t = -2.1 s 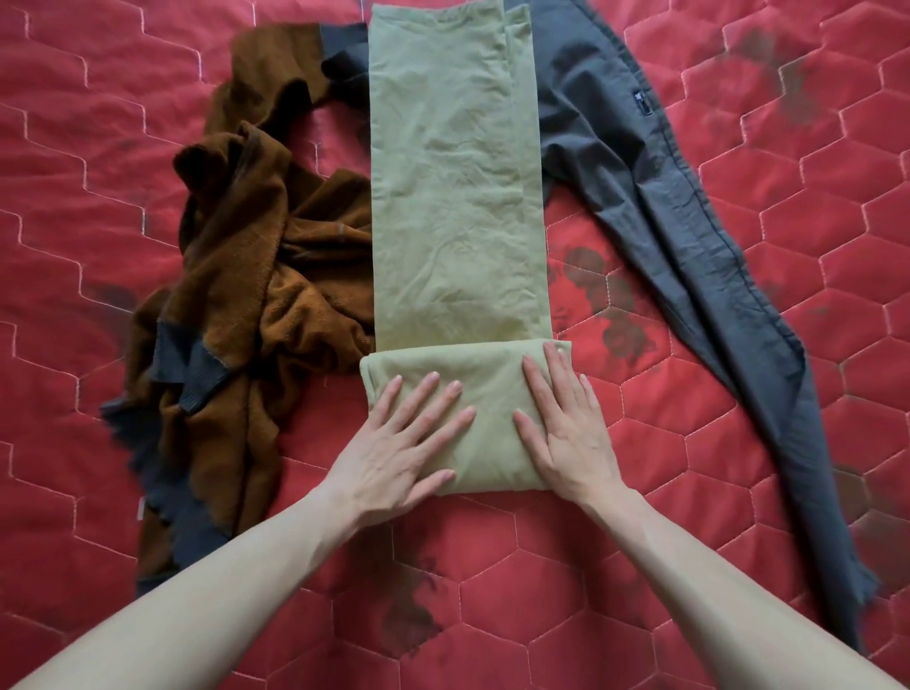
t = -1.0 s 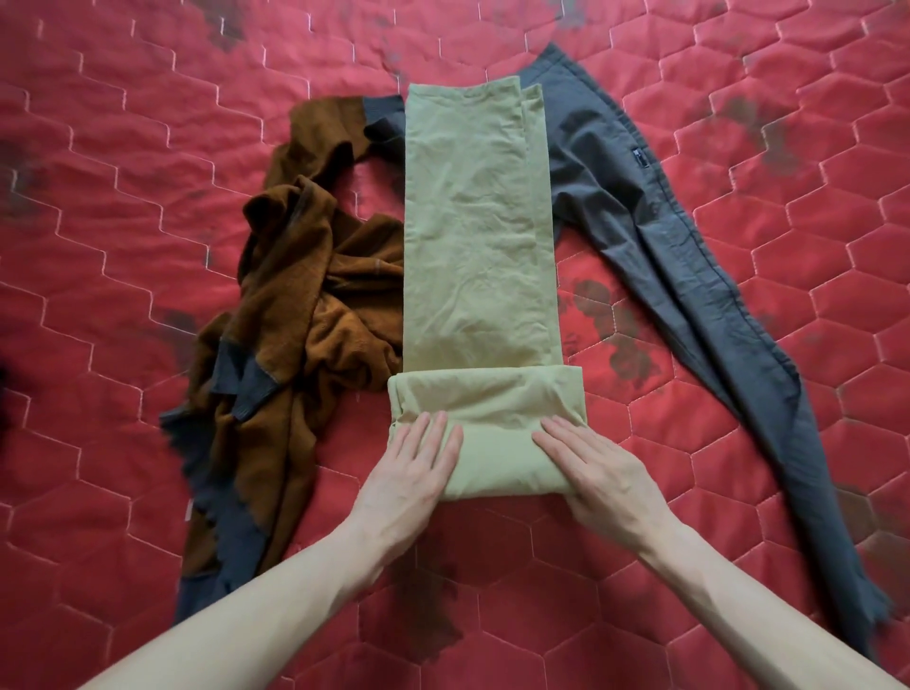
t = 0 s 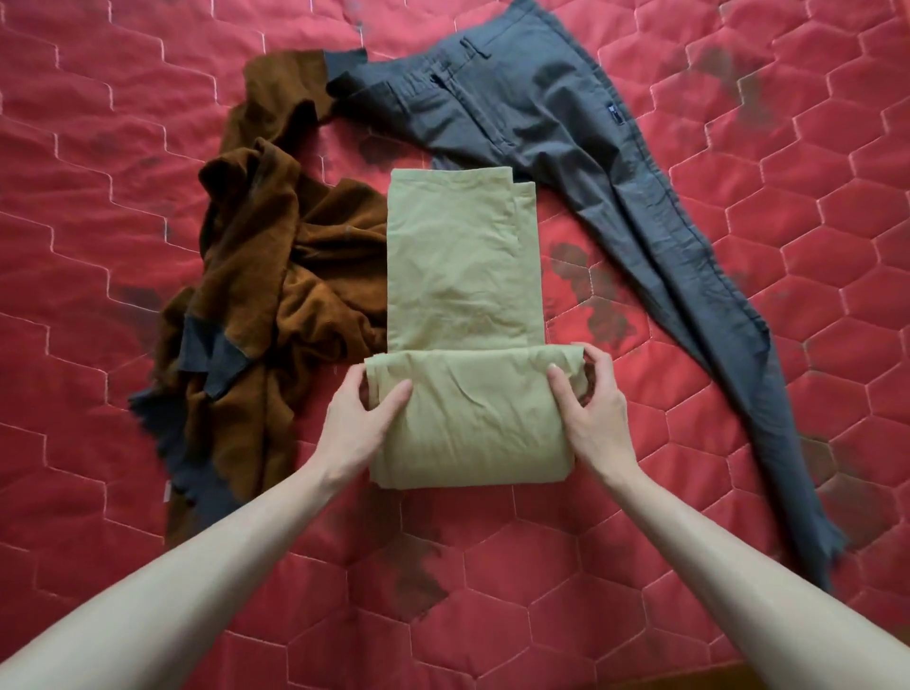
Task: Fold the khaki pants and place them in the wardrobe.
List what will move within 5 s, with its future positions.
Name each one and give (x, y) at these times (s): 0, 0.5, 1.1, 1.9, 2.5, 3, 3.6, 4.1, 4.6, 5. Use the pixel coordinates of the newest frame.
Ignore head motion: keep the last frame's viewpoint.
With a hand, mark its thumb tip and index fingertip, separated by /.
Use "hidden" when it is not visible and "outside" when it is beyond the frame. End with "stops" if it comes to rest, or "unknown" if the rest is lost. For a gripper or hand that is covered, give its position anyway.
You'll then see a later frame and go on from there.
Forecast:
khaki pants: (469, 349) (467, 342) (467, 335) (486, 405) (477, 387) (477, 385) (477, 399) (470, 400) (379, 427) hidden
left hand: (410, 384)/(390, 364) (453, 486)/(458, 388) (443, 459)/(460, 379) (440, 430)/(436, 380) (462, 413)/(462, 369) (454, 421)/(448, 361) (430, 382)/(413, 372) (409, 383)/(405, 372) outside/(185, 380) unknown
right hand: (551, 370)/(570, 347) (511, 408)/(519, 360) (514, 472)/(499, 401) (546, 433)/(569, 385) (530, 372)/(542, 332) (504, 402)/(538, 338) (508, 379)/(531, 356) (512, 377)/(538, 346) (520, 221)/(545, 198) unknown

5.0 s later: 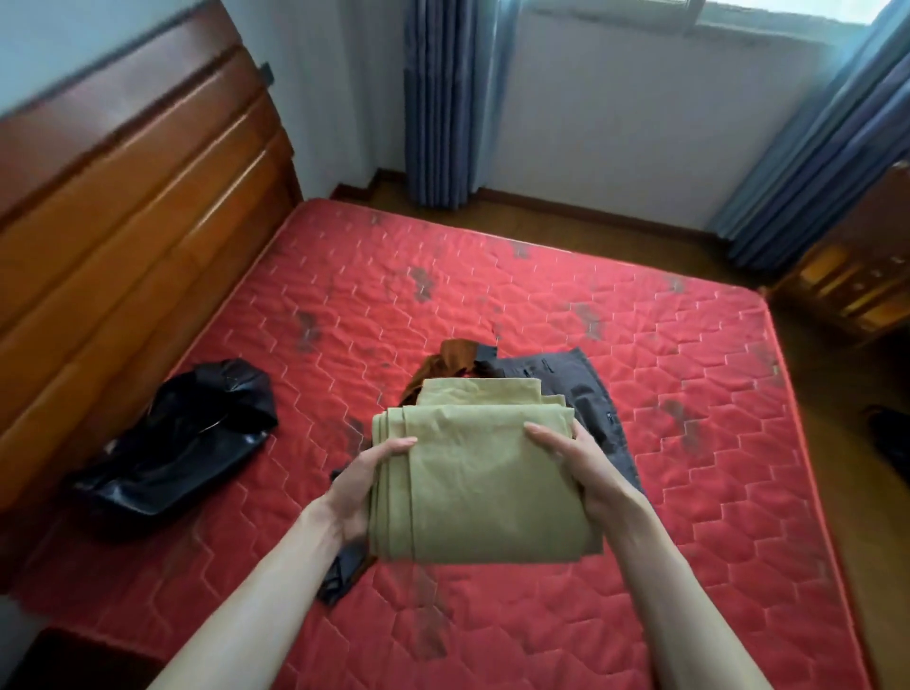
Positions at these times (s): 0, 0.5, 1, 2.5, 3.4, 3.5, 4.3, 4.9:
khaki pants: (481, 475) (339, 501) outside hidden hidden hidden hidden hidden
left hand: (417, 442)/(442, 455) (234, 499)/(284, 493) outside unknown
right hand: (523, 434)/(526, 421) (385, 462)/(383, 415) outside unknown

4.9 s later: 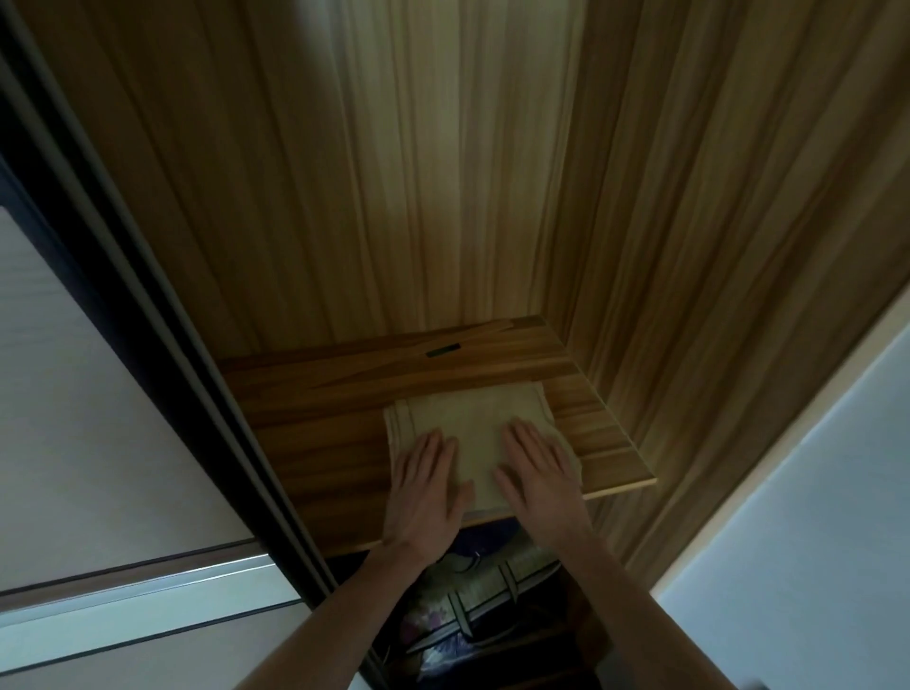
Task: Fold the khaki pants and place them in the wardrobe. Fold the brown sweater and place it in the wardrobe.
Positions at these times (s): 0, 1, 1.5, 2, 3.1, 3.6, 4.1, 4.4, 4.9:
left hand: (468, 478)/(452, 434) (458, 484)/(444, 429) (490, 610)/(498, 521) outside unknown
right hand: (500, 468)/(508, 427) (560, 482)/(584, 436) outside/(715, 622) unknown

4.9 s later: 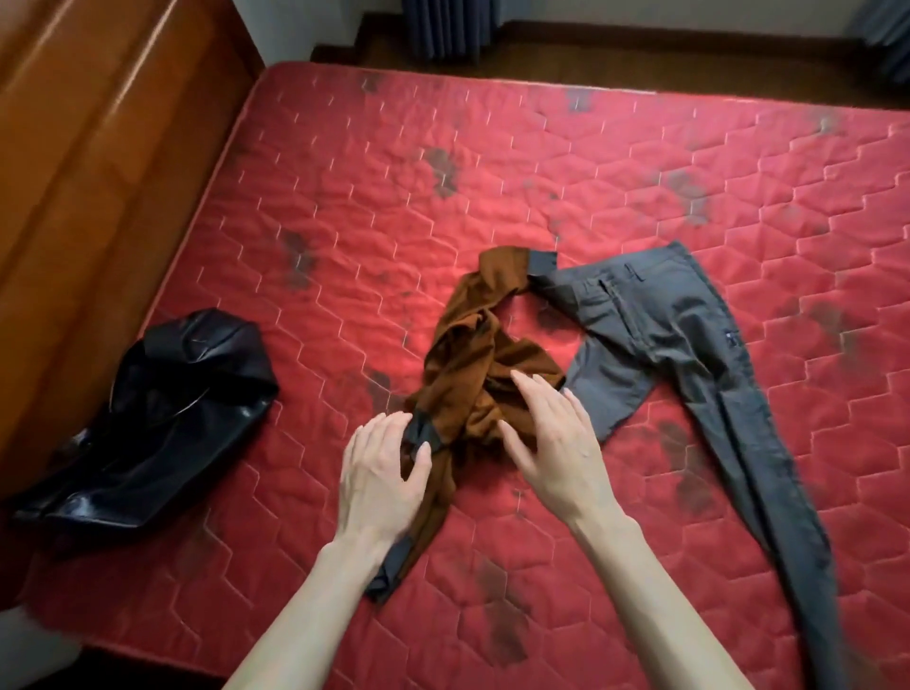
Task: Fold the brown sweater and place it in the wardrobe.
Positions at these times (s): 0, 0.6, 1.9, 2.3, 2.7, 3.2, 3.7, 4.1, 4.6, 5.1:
brown sweater: (469, 381) (470, 390) (484, 404) (472, 429) (492, 455) (497, 468) (480, 496) (499, 510) (497, 508) (538, 465)
left hand: (423, 446)/(408, 420) (422, 432)/(416, 424) (441, 439)/(443, 417) (498, 527)/(480, 522) (479, 477)/(473, 475) (477, 477)/(470, 462) (494, 449)/(510, 410) (495, 439)/(514, 398) (510, 420)/(506, 407) (511, 332)/(474, 338)
right hand: (503, 425)/(515, 376) (455, 455)/(452, 417) unknown

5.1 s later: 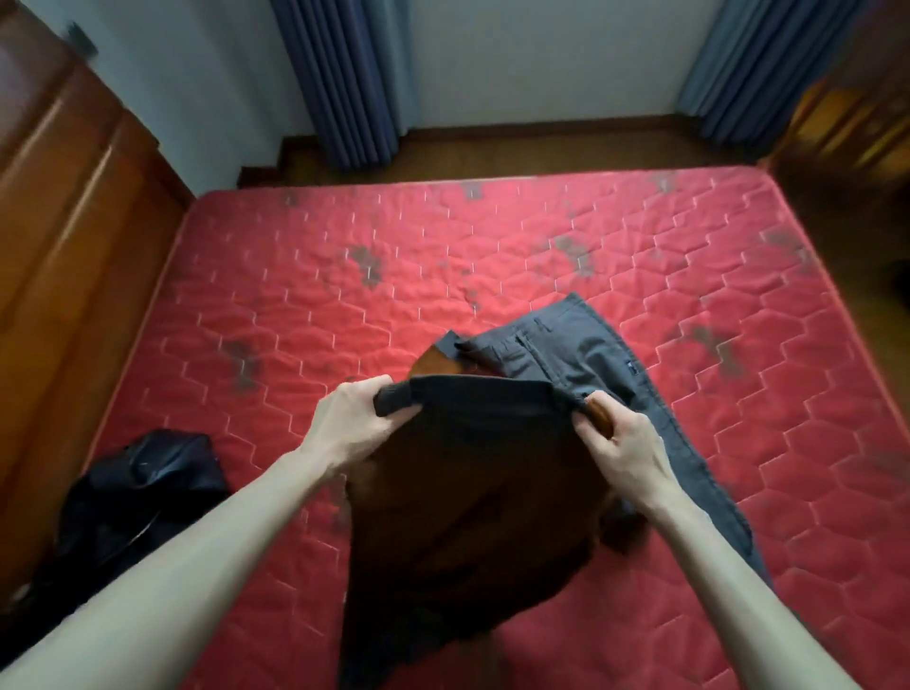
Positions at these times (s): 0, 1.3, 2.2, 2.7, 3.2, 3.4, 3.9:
brown sweater: (469, 512) outside (453, 513) (457, 516) (451, 494) stops
left hand: (420, 403)/(391, 414) (224, 590)/(108, 684) (416, 525)/(407, 511) (453, 493)/(446, 467) (523, 461)/(518, 431) (535, 470)/(536, 438) (551, 474)/(543, 439)
right hand: (571, 417)/(587, 428) (783, 603)/(777, 600) (553, 479)/(563, 463) (560, 476)/(570, 489) (577, 447)/(587, 459) (611, 465)/(605, 464) (643, 524)/(629, 496)

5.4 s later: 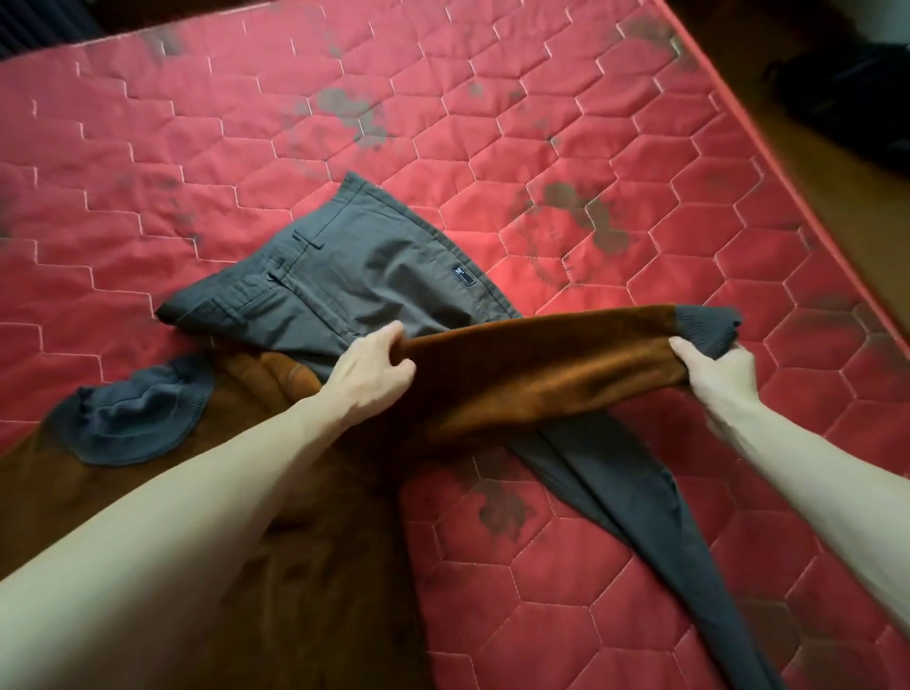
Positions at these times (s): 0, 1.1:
brown sweater: (270, 548) outside
left hand: (410, 364)/(397, 359) (177, 448)/(244, 483)
right hand: (671, 338)/(682, 339) (220, 536)/(217, 517)

